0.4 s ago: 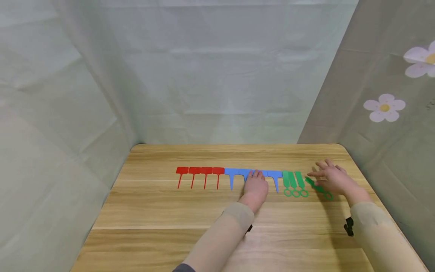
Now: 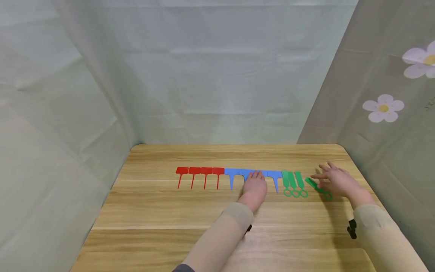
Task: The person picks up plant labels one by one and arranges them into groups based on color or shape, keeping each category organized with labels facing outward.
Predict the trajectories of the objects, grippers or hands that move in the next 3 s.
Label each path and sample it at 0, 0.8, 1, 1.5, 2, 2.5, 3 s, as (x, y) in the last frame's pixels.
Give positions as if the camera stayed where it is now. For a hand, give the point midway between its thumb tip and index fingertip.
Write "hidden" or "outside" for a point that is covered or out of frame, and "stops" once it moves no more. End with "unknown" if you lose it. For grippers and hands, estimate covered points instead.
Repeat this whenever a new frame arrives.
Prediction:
right hand: (308, 183) (311, 186) (312, 189) (316, 191) (313, 185) (310, 184) unknown

